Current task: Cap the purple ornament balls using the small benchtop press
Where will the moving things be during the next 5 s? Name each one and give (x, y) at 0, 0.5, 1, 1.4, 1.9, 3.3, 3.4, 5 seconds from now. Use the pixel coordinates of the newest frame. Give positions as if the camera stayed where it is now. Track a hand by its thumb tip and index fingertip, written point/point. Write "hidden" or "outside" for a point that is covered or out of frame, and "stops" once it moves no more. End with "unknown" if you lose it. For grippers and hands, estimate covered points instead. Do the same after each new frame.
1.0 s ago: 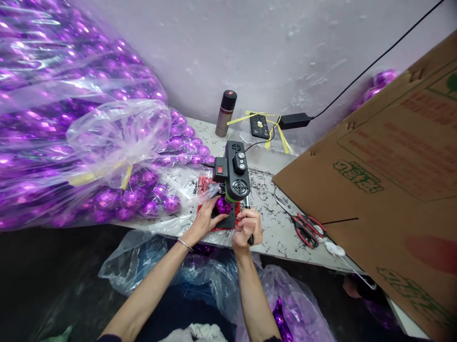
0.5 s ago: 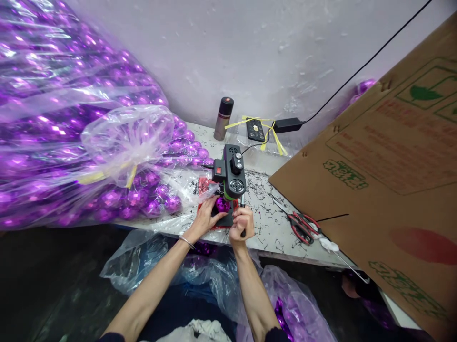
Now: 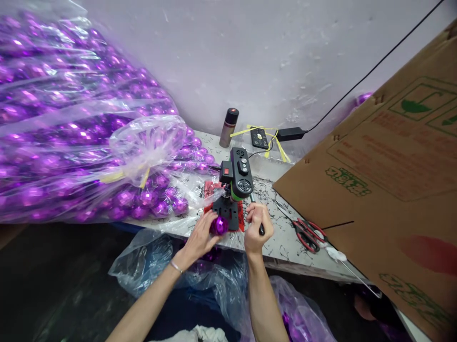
black press lever: (260, 224) (256, 227) (257, 226) (263, 221) (263, 223) (264, 223) (264, 222) (262, 214)
purple ornament ball: (221, 225) (198, 271) hidden hidden hidden hidden hidden hidden
purple ornament ball: hidden hidden hidden (214, 210) (224, 208) (227, 208) (227, 208) (226, 255)
left hand: (223, 237)/(219, 215) (179, 176)/(182, 172) (193, 183)/(188, 173) (211, 206)/(215, 208) (229, 213)/(222, 200) (231, 215)/(225, 201) (231, 215)/(224, 201) (226, 264)/(227, 238)

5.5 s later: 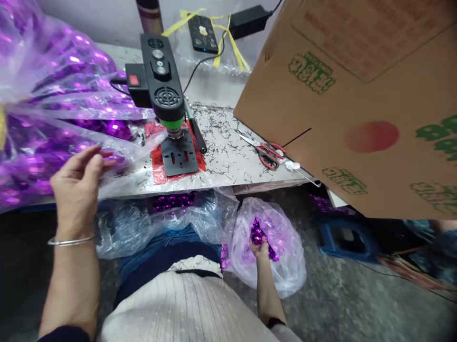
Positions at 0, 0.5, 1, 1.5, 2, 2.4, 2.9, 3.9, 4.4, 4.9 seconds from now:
black press lever: (198, 136) (198, 136) (198, 136) (198, 136) (198, 136) (198, 136) (201, 156) (201, 165) (200, 162) (201, 157)
purple ornament ball: (116, 129) (116, 129) (127, 131) (144, 162) (171, 150) (177, 150) (174, 147) (171, 146) (170, 150) (151, 212)
left hand: (107, 154)/(101, 145) (116, 132)/(120, 132) (139, 132)/(130, 124) (142, 163)/(149, 158) (179, 157)/(168, 148) (187, 159)/(177, 144) (189, 160)/(178, 145) (189, 160)/(180, 145) (189, 158)/(180, 143) (145, 160)/(140, 145)

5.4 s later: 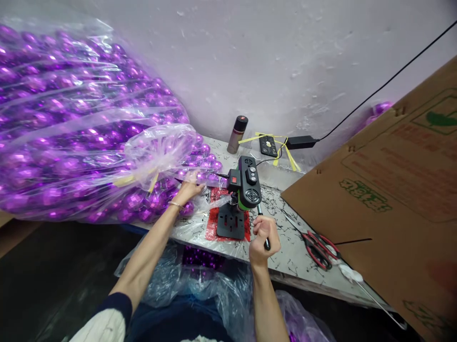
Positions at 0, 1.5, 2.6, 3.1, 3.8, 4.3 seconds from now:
black press lever: (266, 239) (273, 236) (262, 243) (260, 243) (273, 233) (264, 239)
purple ornament ball: hidden (236, 218) (236, 213) (235, 214) (230, 228) (197, 289)
left hand: (204, 185)/(203, 170) (236, 226)/(232, 212) (238, 224)/(233, 209) (239, 223)/(234, 209) (230, 239)/(228, 220) (199, 198)/(196, 200)
right hand: (264, 223)/(252, 233) (267, 216)/(257, 229) (261, 231)/(248, 236) (260, 231)/(248, 236) (270, 216)/(257, 230) (264, 223)/(251, 233)

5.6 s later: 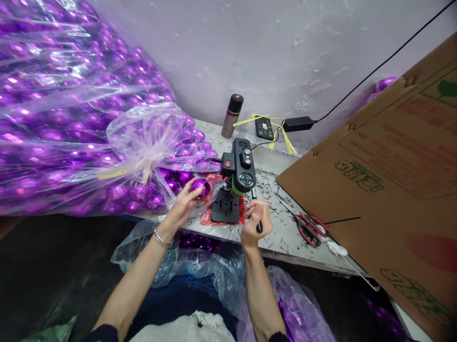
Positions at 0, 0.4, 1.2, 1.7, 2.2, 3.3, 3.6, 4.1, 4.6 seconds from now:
purple ornament ball: (201, 188) (223, 195) (233, 197) (231, 195) (230, 196) (225, 214) stops
purple ornament ball: hidden (187, 177) (187, 177) (187, 177) (187, 177) (187, 177) (190, 178) (203, 200) (220, 198)
left hand: (201, 189)/(201, 180) (221, 198)/(217, 188) (232, 209)/(226, 192) (232, 210)/(227, 194) (233, 210)/(227, 193) (189, 181)/(184, 171) (194, 185)/(191, 174) (198, 197)/(202, 192) (225, 204)/(218, 192)

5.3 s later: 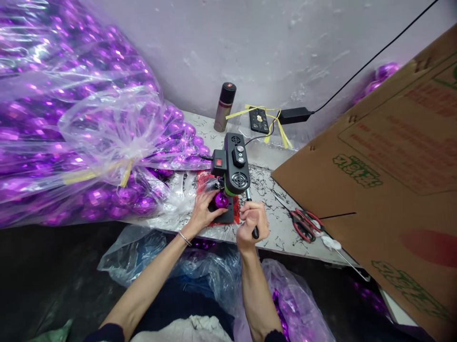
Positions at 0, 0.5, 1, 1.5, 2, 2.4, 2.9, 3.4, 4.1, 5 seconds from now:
black press lever: (254, 227) (250, 229) (249, 228) (246, 228) (254, 225) (253, 225) (264, 219) (264, 220) (263, 220) (249, 229)
purple ornament ball: (221, 200) (223, 200) (223, 200) (224, 200) (191, 258) stops
purple ornament ball: hidden hidden hidden hidden hidden hidden (199, 204) (217, 201) (221, 200) (222, 200)
left hand: (225, 208)/(220, 191) (227, 209)/(222, 192) (227, 209)/(222, 192) (226, 207)/(222, 190) (193, 212)/(191, 196) (176, 171)/(171, 162) (196, 202)/(195, 190) (221, 209)/(213, 193) (225, 208)/(220, 193) (224, 207)/(219, 192)
right hand: (250, 212)/(239, 221) (249, 217)/(236, 223) (250, 217)/(236, 222) (247, 218)/(235, 222) (254, 209)/(240, 219) (252, 210)/(239, 220) (261, 198)/(247, 216) (260, 198)/(248, 217) (259, 198)/(247, 216) (249, 216)/(235, 221)

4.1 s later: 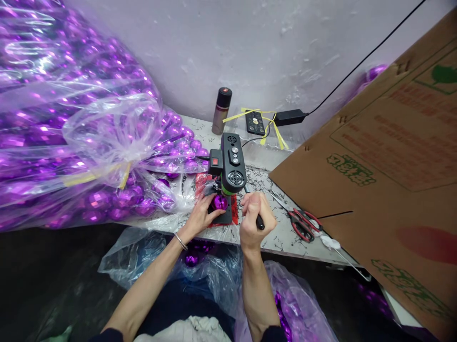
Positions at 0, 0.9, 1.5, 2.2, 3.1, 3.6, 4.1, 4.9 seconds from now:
black press lever: (258, 219) (246, 229) (245, 227) (252, 222) (256, 219) (255, 222) (255, 222) (246, 227)
purple ornament ball: (220, 201) (221, 202) (221, 200) (203, 233) hidden hidden hidden hidden
purple ornament ball: hidden hidden hidden hidden (189, 204) (209, 206) (219, 200) (221, 201)
left hand: (223, 210)/(219, 195) (223, 209)/(218, 194) (223, 208)/(218, 193) (203, 225)/(197, 203) (186, 202)/(191, 195) (217, 210)/(209, 195) (224, 209)/(219, 193) (225, 210)/(219, 194)
right hand: (253, 197)/(242, 215) (245, 216)/(232, 222) (246, 217)/(233, 221) (252, 204)/(239, 218) (254, 199)/(242, 216) (252, 202)/(240, 218) (251, 202)/(239, 216) (246, 216)/(233, 222)

